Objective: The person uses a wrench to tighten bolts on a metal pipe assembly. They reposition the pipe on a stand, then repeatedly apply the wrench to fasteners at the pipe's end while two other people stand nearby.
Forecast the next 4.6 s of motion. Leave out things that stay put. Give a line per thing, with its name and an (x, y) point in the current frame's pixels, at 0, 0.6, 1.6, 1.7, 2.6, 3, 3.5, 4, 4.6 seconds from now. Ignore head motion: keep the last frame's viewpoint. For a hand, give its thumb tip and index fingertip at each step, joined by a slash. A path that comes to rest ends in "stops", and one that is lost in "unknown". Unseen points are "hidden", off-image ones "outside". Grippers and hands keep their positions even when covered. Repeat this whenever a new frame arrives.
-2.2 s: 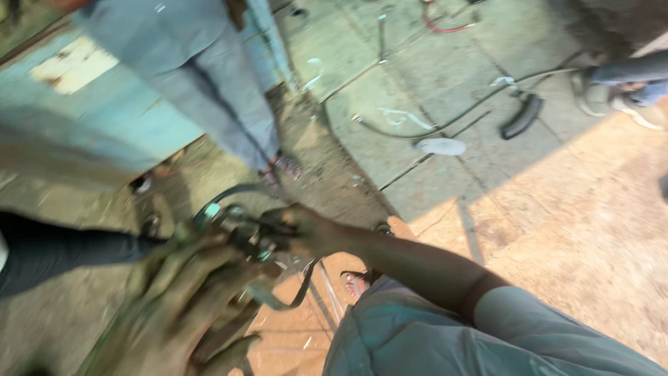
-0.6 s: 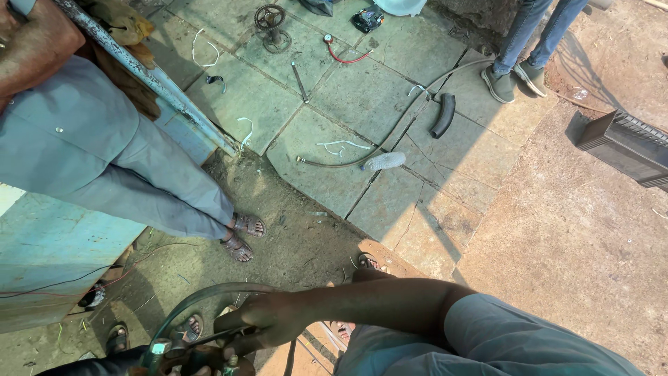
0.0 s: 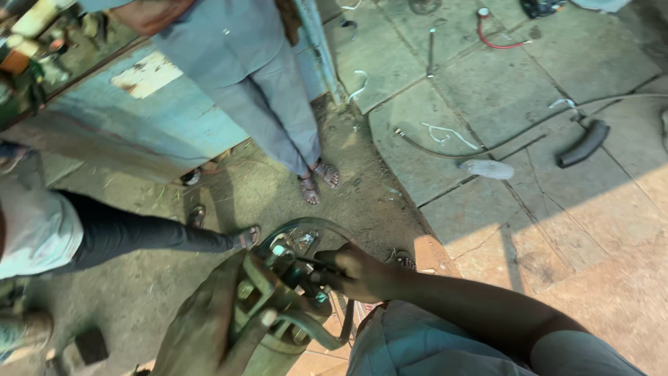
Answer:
steel wrench: (322, 264) (324, 219) (320, 221) (321, 222) (332, 198) (343, 165) (314, 114) (271, 146) (282, 121)
long green metal pipe assembly: (271, 339) outside outside outside outside outside outside stops
steel hex bolt: (279, 250) (279, 250) (279, 250) (279, 250) (279, 250) (279, 250) (279, 250) (283, 243) (288, 236)
left hand: (270, 308)/(241, 246) (285, 308)/(241, 247) (291, 307)/(248, 246) (290, 307)/(247, 246) (289, 308)/(258, 243) (290, 304)/(261, 245) (288, 300)/(262, 245) (290, 303)/(264, 243) (291, 307)/(281, 242)
right hand: (317, 277)/(314, 279) (321, 246)/(312, 218) (315, 236)/(307, 220) (314, 234)/(306, 226) (337, 208)/(325, 191) (357, 166)/(336, 162) (350, 172)/(298, 185) (317, 206)/(278, 199) (323, 185)/(299, 175)

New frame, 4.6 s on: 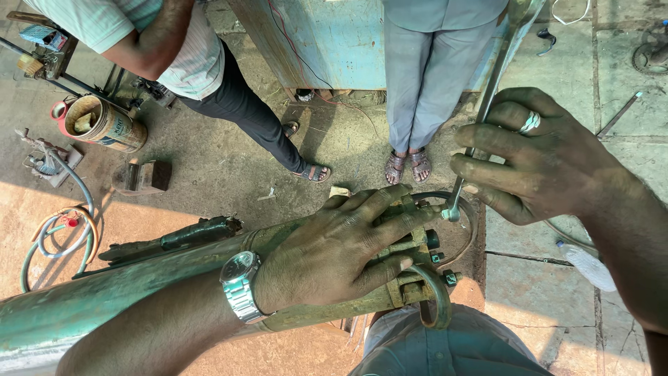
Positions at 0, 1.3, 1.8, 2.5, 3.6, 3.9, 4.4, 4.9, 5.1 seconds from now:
steel wrench: (486, 104) (452, 167) (488, 153) (458, 135) (454, 132) (446, 154) (522, 140) (509, 137) (491, 131)
left hand: (408, 270)/(433, 213) (407, 271)/(425, 208) (410, 273)/(428, 215) (410, 274)/(431, 215) (414, 284)/(435, 216) (412, 284)/(433, 219) (408, 272)/(433, 216) (406, 275)/(430, 218) (410, 280)/(432, 220)
right hand: (476, 185)/(462, 163) (452, 173)/(448, 158) (486, 168)/(483, 145) (460, 154)/(454, 122) (456, 159)/(448, 127) (445, 164)/(436, 154) (508, 168)/(517, 134) (483, 182)/(491, 141) (486, 173)/(480, 129)

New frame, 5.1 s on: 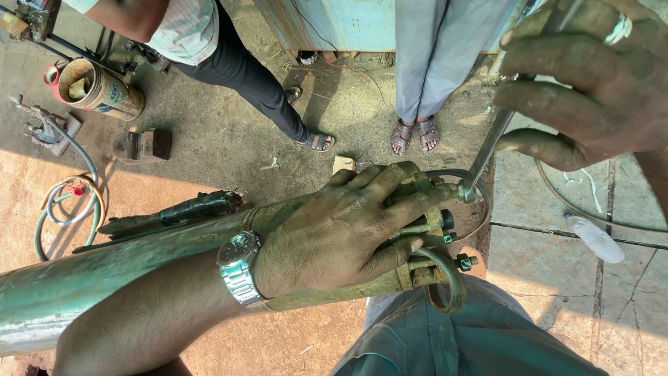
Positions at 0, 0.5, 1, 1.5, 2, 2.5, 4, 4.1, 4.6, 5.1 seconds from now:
steel wrench: (517, 94) (460, 154) (539, 93) (496, 83) (453, 157) (526, 87) (450, 148) (470, 140) (518, 88) (471, 88)
left hand: (419, 257)/(446, 194) (414, 250)/(446, 190) (408, 245)/(441, 188) (418, 254)/(450, 193) (408, 253)/(438, 193) (406, 245)/(441, 189) (405, 251)/(440, 192) (413, 250)/(445, 190) (408, 245)/(421, 173) (413, 254)/(435, 186)
right hand: (507, 142)/(504, 92) (465, 151)/(462, 152) (521, 139)/(544, 81) (495, 125)/(490, 73) (453, 148)/(450, 153) (502, 149)/(525, 83) (446, 120)/(443, 135) (452, 125)/(442, 135) (498, 105)/(511, 66) (465, 85)/(457, 74)

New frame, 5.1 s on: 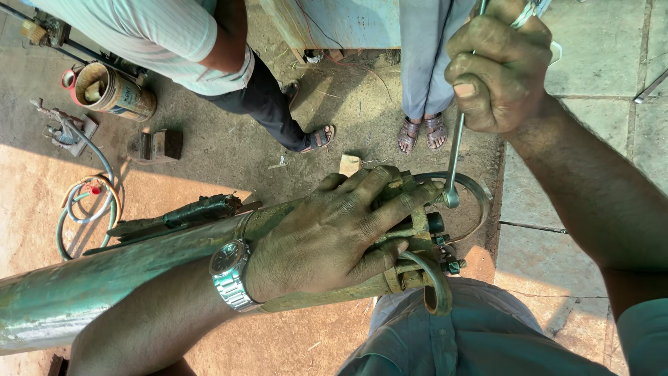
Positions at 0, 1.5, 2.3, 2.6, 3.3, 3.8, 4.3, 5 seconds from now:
steel wrench: (467, 89) (465, 77) (452, 117) (456, 155) (492, 87) (470, 91) (449, 169) (493, 177)
long green metal pipe assembly: (204, 259) (199, 265) (200, 263) (200, 263) (202, 260) (201, 258) (200, 258) (218, 269)
left hand: (408, 256)/(430, 188) (403, 254)/(433, 187) (405, 260)/(431, 194) (406, 252)/(431, 194) (405, 251)/(426, 188) (406, 257)/(432, 191) (399, 259)/(429, 196) (392, 248)/(419, 185)
right hand: (459, 87)/(454, 74) (459, 78)/(452, 71) (454, 81)/(445, 106) (454, 128)/(455, 149) (482, 92)/(486, 68) (468, 82)/(462, 79) (447, 157)/(441, 167) (499, 166)/(479, 176)

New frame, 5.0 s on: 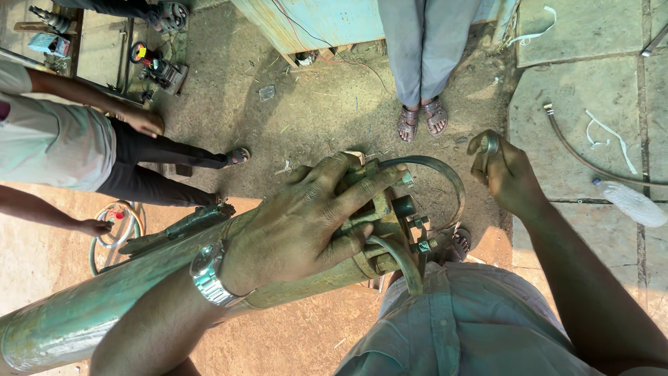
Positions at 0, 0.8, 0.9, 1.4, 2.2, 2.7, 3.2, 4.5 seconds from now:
steel wrench: (484, 155) (439, 143) (438, 142) (439, 105) (417, 106) (439, 224) (444, 181) (434, 179)
long green metal pipe assembly: (204, 274) (200, 268) (198, 268) (200, 270) (207, 278) (201, 281) (194, 285) (195, 284)
left hand: (373, 236)/(392, 172) (380, 236)/(399, 166) (378, 238)/(395, 167) (384, 236)/(401, 172) (400, 226)/(398, 144) (397, 234)/(419, 153) (408, 232)/(426, 135) (406, 228)/(423, 137)
right hand: (488, 142)/(470, 155) (437, 151)/(438, 131) (426, 150)/(431, 134) (426, 116)/(430, 98) (405, 114)/(413, 101) (439, 245)/(433, 244) (428, 163)/(423, 162) (415, 183)/(408, 150)

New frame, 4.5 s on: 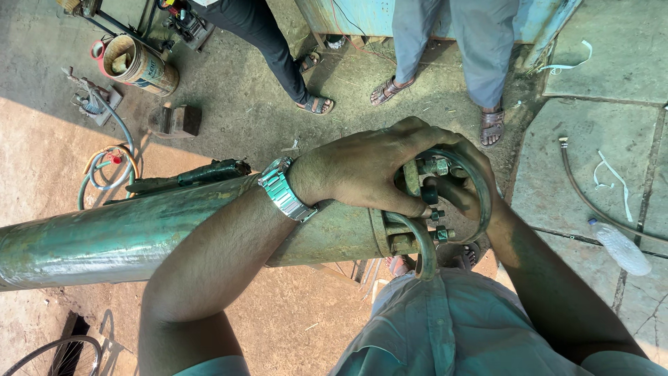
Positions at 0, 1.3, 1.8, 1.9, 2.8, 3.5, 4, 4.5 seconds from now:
right hand: (430, 181)/(431, 146) (435, 168)/(432, 141) (435, 167)/(430, 147) (431, 174)/(432, 147) (450, 168)/(443, 143) (446, 159)/(431, 145) (450, 140)/(437, 141) (451, 143)/(440, 140)

